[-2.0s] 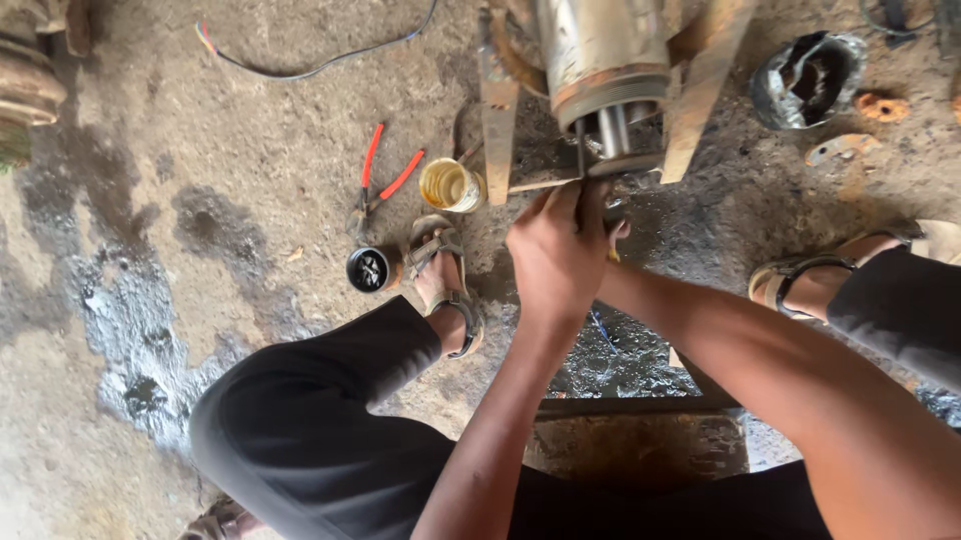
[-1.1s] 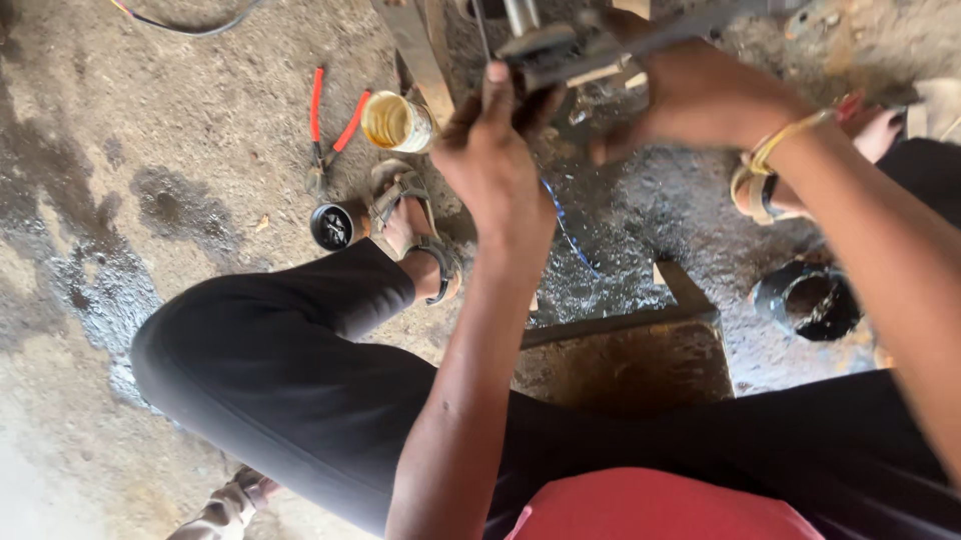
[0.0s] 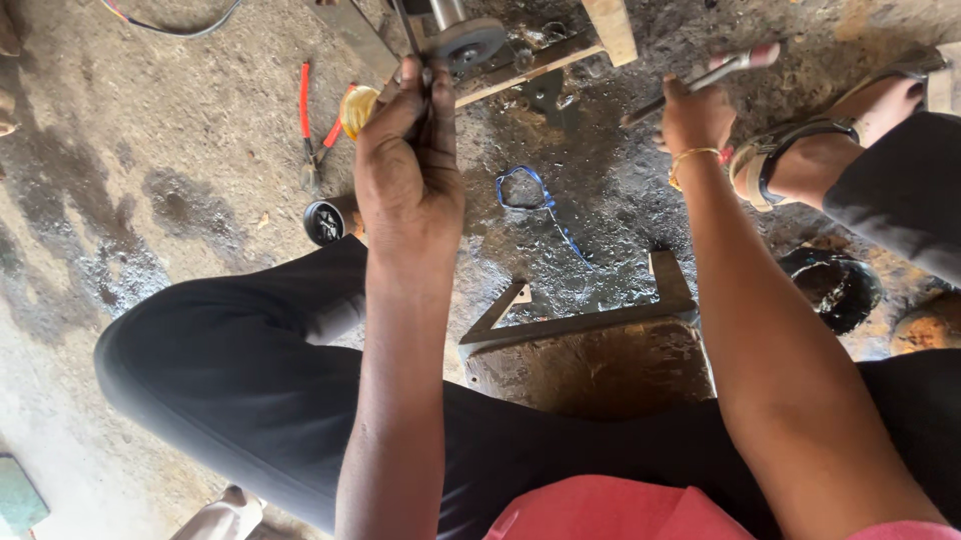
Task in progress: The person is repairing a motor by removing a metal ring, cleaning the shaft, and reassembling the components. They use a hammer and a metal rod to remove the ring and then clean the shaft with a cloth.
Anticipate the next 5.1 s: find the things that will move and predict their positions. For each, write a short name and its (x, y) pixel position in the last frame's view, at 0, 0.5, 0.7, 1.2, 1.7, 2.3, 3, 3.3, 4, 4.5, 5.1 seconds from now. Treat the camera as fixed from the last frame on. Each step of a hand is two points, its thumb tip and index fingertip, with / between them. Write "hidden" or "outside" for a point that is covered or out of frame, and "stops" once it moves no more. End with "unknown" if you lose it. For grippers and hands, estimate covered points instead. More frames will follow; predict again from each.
small metal-handled hammer: (718, 72) (667, 133) stops
L-shaped metal hex key: (411, 37) (409, 35) (407, 41) (417, 67) (414, 72) stops
left hand: (408, 81)/(408, 67) (404, 78)/(417, 62) (380, 69)/(402, 56) (403, 37)/(408, 28) (410, 24)/(405, 38) (396, 23)/(405, 36) (397, 32)/(399, 39) (403, 40)/(396, 42) (403, 40)/(394, 37) (407, 45)/(399, 54) (396, 41)/(393, 57)
right hand: (667, 66)/(669, 85) (415, 101)/(419, 73) (403, 92)/(388, 72) (420, 89)/(449, 89) (434, 113)/(439, 88) (425, 93)/(437, 84) (420, 116)/(426, 104) (426, 81)/(442, 101) (406, 108)/(419, 112) (448, 116)/(443, 92) (407, 96)/(411, 115)

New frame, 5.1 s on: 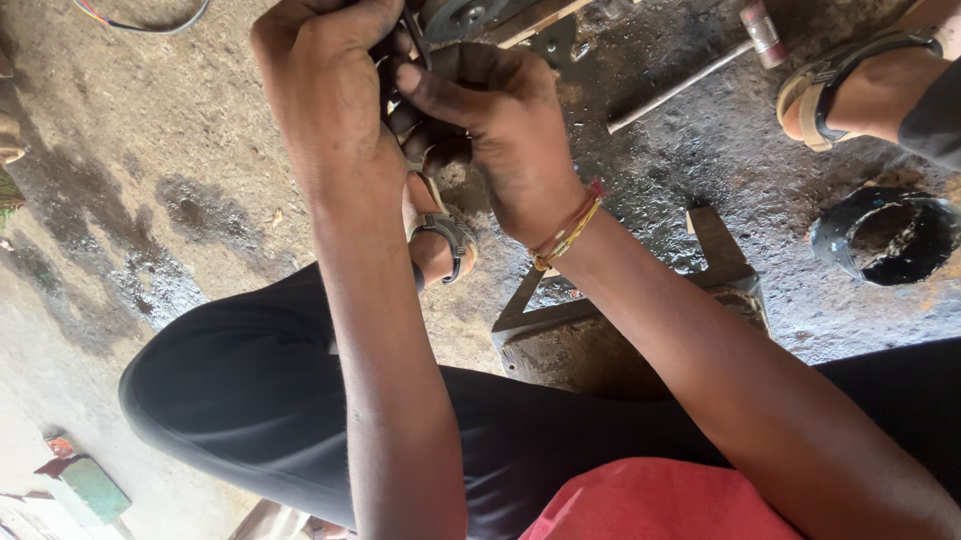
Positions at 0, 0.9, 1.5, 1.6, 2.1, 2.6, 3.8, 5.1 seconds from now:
L-shaped metal hex key: (417, 42) (415, 43) (407, 40) (408, 42) (402, 57) (412, 33) hidden hidden
left hand: outside/(388, 19) (380, 3)/(386, 1) (383, 6)/outside (382, 8)/outside (372, 1)/outside (378, 5)/outside (441, 30)/(419, 22) (418, 10)/outside
right hand: (411, 66)/(418, 88) (436, 42)/(419, 80) (412, 64)/(430, 96) (419, 63)/(428, 110) (420, 90)/(431, 131) (420, 118)/(415, 102) (380, 30)/(392, 82) (459, 66)/(435, 44)

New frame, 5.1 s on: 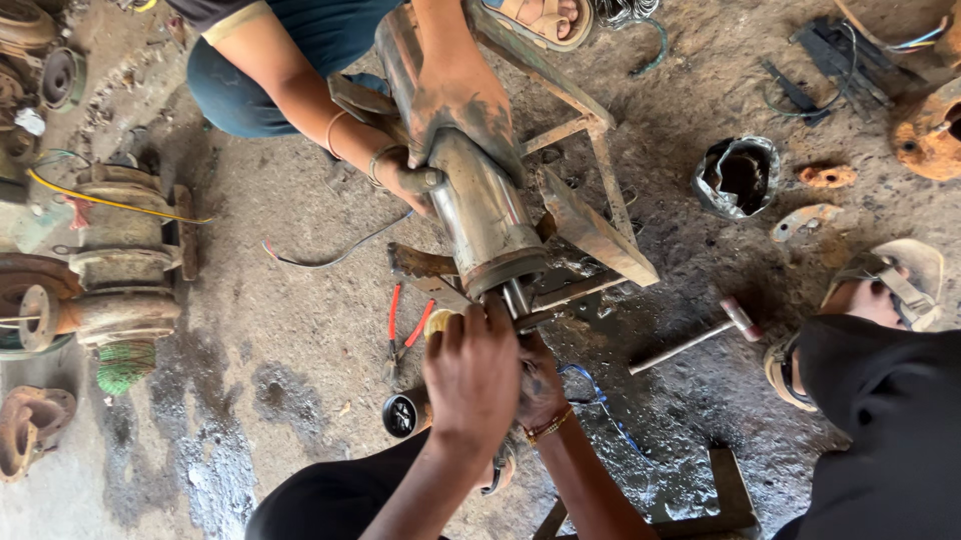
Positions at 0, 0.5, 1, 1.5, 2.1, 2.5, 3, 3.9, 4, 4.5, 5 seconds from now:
L-shaped metal hex key: hidden hidden hidden hidden hidden hidden (596, 273) (519, 201) stops
steel motor shaft with end disc: (524, 312) (524, 312) (524, 312) (524, 312) (524, 312) (524, 312) (524, 312) (536, 313) (537, 310) (524, 278) (527, 272)
left hand: (492, 323)/(485, 311) (441, 369)/(437, 353) (376, 386)/(377, 375) (387, 407)/(394, 411) (384, 310)/(377, 320) (474, 390)/(450, 374) (532, 350)/(476, 303) (533, 324)/(459, 244) (524, 316)/(464, 245) (482, 282)/(474, 249) (485, 276)/(477, 252)
right hand: (514, 349)/(500, 334) (525, 372)/(522, 373) (554, 378)/(559, 381) (605, 384)/(595, 388) (555, 407)/(575, 400) (692, 355)/(687, 340) (622, 294)/(608, 263) (573, 299)/(521, 218) (569, 295)/(527, 221) (549, 253)/(520, 222) (544, 266)/(521, 218)

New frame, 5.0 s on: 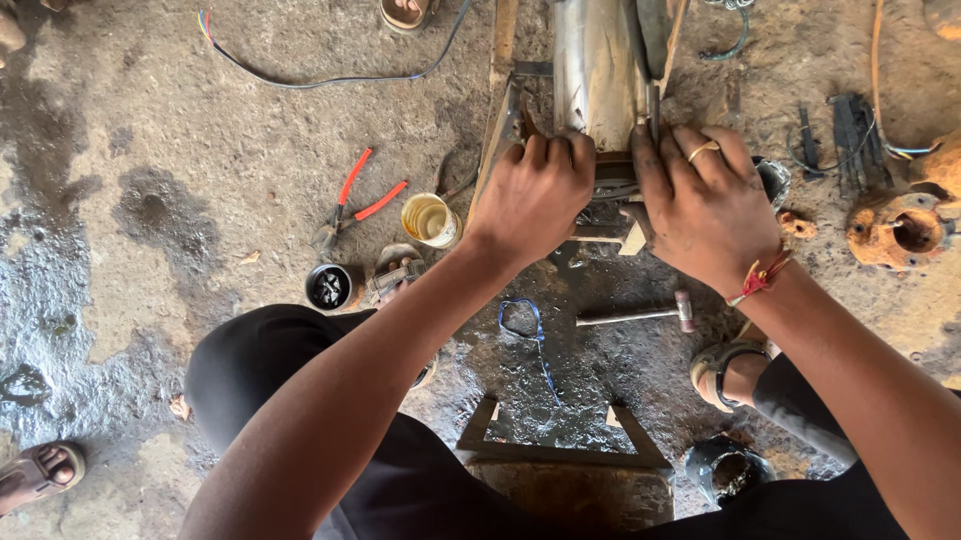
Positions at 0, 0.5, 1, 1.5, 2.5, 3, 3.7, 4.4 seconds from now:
steel motor shaft with end disc: (614, 189) (608, 231) (609, 231) (618, 183) (603, 227) (601, 216) (601, 220) (606, 199)
left hand: (552, 175)/(558, 147) (576, 233)/(563, 131) (552, 199)/(565, 133) (555, 171)/(562, 137) (542, 211)/(560, 130) (533, 200)/(562, 128) (537, 206)/(560, 129) (555, 166)/(576, 108)
right hand: (629, 191)/(644, 132) (625, 249)/(651, 147) (625, 223)/(648, 147) (641, 181)/(643, 126) (623, 228)/(638, 130) (647, 221)/(638, 127) (648, 226)/(643, 129) (637, 183)/(639, 147)

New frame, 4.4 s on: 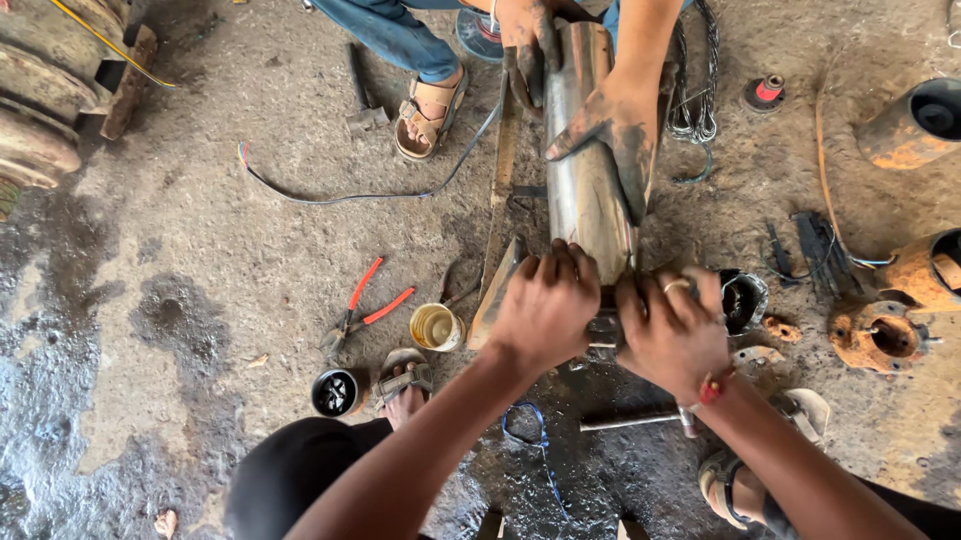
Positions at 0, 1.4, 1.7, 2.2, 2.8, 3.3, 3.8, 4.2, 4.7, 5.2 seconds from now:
L-shaped metal hex key: hidden (644, 280) (654, 323) (668, 375) (679, 420) (662, 401) stops
steel motor shaft with end disc: (604, 330) (598, 355) (596, 323) (597, 360) (607, 365) (605, 365) (607, 347) (611, 315) (603, 359) (599, 319)
left hand: (555, 297)/(571, 248) (546, 333)/(567, 257) (547, 300)/(565, 246) (555, 340)/(565, 257) (550, 321)/(579, 256) (544, 331)/(573, 251) (556, 313)/(574, 247) (549, 312)/(568, 241) (554, 330)/(569, 253) (559, 315)/(561, 245)
right hand: (631, 311)/(629, 282) (609, 348)/(638, 289) (620, 303)/(628, 298) (668, 379)/(671, 379) (657, 431)/(669, 415) (644, 359)/(679, 337) (631, 345)/(649, 275) (626, 340)/(645, 273) (632, 341)/(640, 274) (622, 320)/(637, 271)

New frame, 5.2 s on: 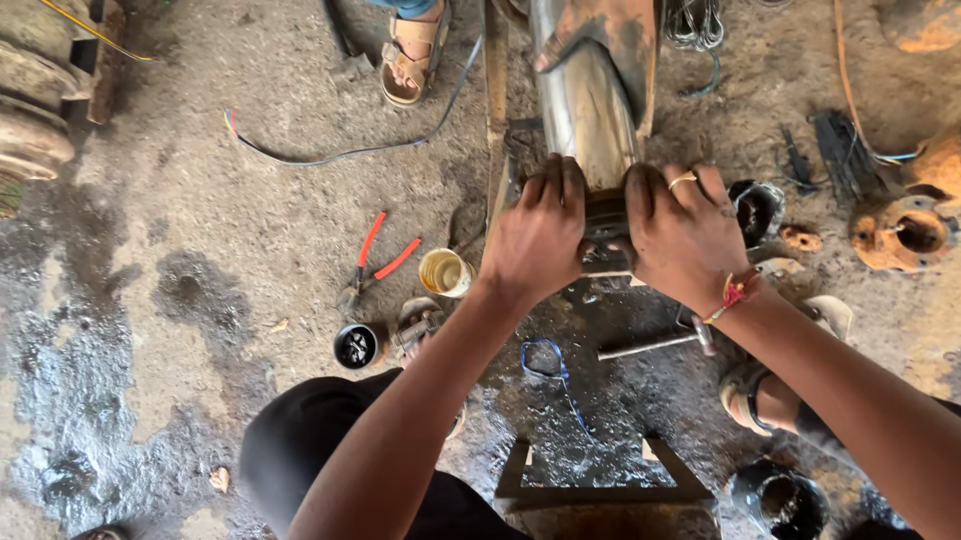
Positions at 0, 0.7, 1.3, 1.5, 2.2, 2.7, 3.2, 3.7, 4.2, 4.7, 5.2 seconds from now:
steel motor shaft with end disc: (607, 229) (608, 231) (607, 224) (607, 224) (608, 246) (608, 235) (598, 231) (598, 231) (598, 231) (598, 231) (602, 251)
left hand: (566, 233)/(562, 158) (555, 233)/(563, 148) (556, 227)/(564, 143) (549, 223)/(565, 146) (571, 246)/(562, 144) (575, 252)/(567, 140) (294, 124)/(423, 85) (463, 117)/(468, 95) (566, 213)/(520, 136) (571, 234)/(531, 132) (589, 278)/(558, 153)
right hand: (630, 228)/(643, 174) (625, 245)/(642, 164) (621, 244)/(636, 156) (616, 248)/(636, 157) (617, 236)/(643, 154) (639, 238)/(645, 146) outside/(787, 88) (739, 141)/(737, 95) (729, 86)/(731, 108) (659, 132)/(675, 131) (642, 260)/(645, 156)

